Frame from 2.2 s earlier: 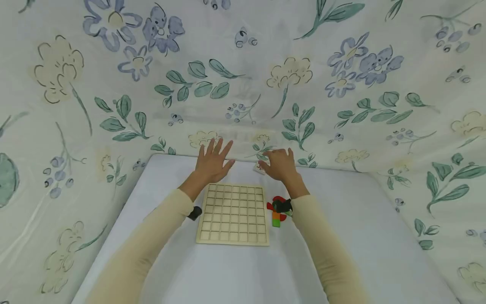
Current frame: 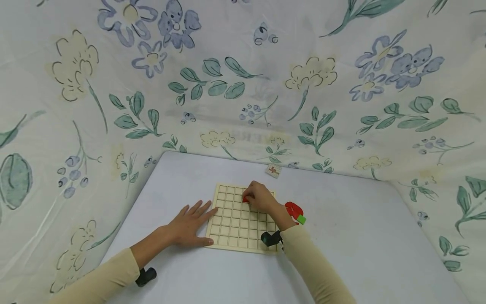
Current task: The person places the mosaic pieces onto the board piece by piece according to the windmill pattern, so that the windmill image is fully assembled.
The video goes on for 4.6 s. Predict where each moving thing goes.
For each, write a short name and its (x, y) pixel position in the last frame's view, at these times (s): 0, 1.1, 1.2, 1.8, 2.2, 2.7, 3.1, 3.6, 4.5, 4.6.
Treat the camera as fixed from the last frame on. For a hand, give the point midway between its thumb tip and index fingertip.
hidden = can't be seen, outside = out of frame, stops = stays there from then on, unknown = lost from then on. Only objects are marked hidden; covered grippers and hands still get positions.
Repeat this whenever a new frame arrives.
red quarter-circle mosaic piece: (289, 204) (289, 204) (289, 205) (288, 207) (283, 201) (266, 200) (253, 203) (248, 206) stops
right hand: (239, 198) (285, 206) (286, 207) (285, 207) (278, 199) (261, 200) (249, 203) (244, 206) stops

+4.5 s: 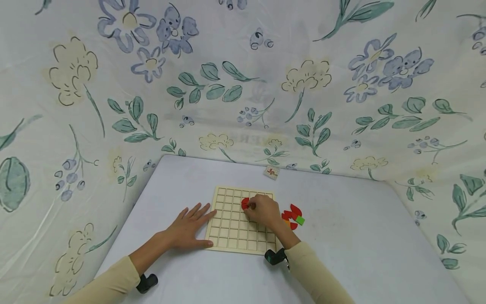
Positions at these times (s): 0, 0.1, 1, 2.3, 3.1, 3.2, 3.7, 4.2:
red quarter-circle mosaic piece: (294, 208) (294, 208) (294, 208) (292, 207) (284, 205) (281, 203) (276, 204) (269, 203)
right hand: (242, 209) (241, 208) (249, 207) (288, 209) (277, 202) (274, 203) (269, 205) (263, 205)

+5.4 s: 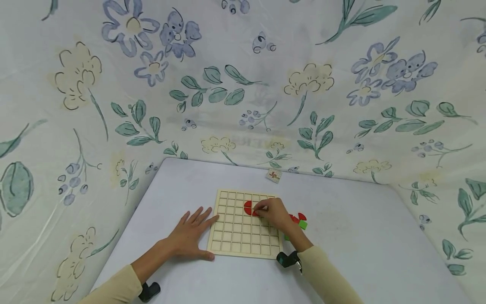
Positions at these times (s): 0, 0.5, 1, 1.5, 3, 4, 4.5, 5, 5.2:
red quarter-circle mosaic piece: hidden hidden (291, 215) (292, 216) (268, 205) (263, 212) stops
right hand: (249, 211) (264, 208) (281, 216) (283, 218) (265, 203) (258, 213) (252, 211) (266, 210) (275, 212)

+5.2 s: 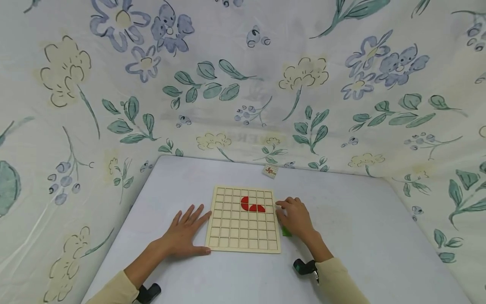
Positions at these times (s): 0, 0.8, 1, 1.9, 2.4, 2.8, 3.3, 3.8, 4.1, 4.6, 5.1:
red quarter-circle mosaic piece: (299, 211) (298, 210) (299, 209) (280, 196) (264, 203) (249, 205) (244, 212) stops
right hand: (271, 208) (292, 211) (291, 209) (275, 196) (258, 204) (245, 208) (240, 211) (239, 216) (239, 217) (256, 217) (269, 214)

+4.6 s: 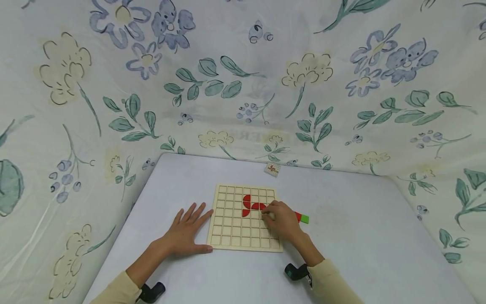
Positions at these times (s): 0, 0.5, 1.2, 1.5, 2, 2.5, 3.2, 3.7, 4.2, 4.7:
red quarter-circle mosaic piece: hidden hidden (287, 214) (285, 212) (271, 205) (253, 201) (236, 210) stops
right hand: (258, 216) (271, 212) (280, 216) (276, 212) (266, 206) (248, 202) (230, 206) (228, 213) stops

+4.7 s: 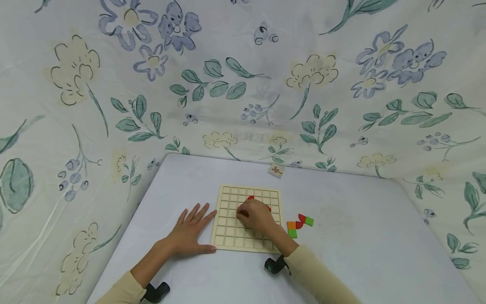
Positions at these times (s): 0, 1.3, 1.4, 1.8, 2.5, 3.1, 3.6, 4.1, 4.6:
red quarter-circle mosaic piece: (298, 225) (298, 225) (298, 225) (298, 225) (298, 225) (299, 225) (296, 218) (288, 205) (282, 205)
right hand: (231, 215) (243, 216) (247, 215) (261, 216) (288, 218) (292, 227) (291, 220) (284, 205) (276, 201)

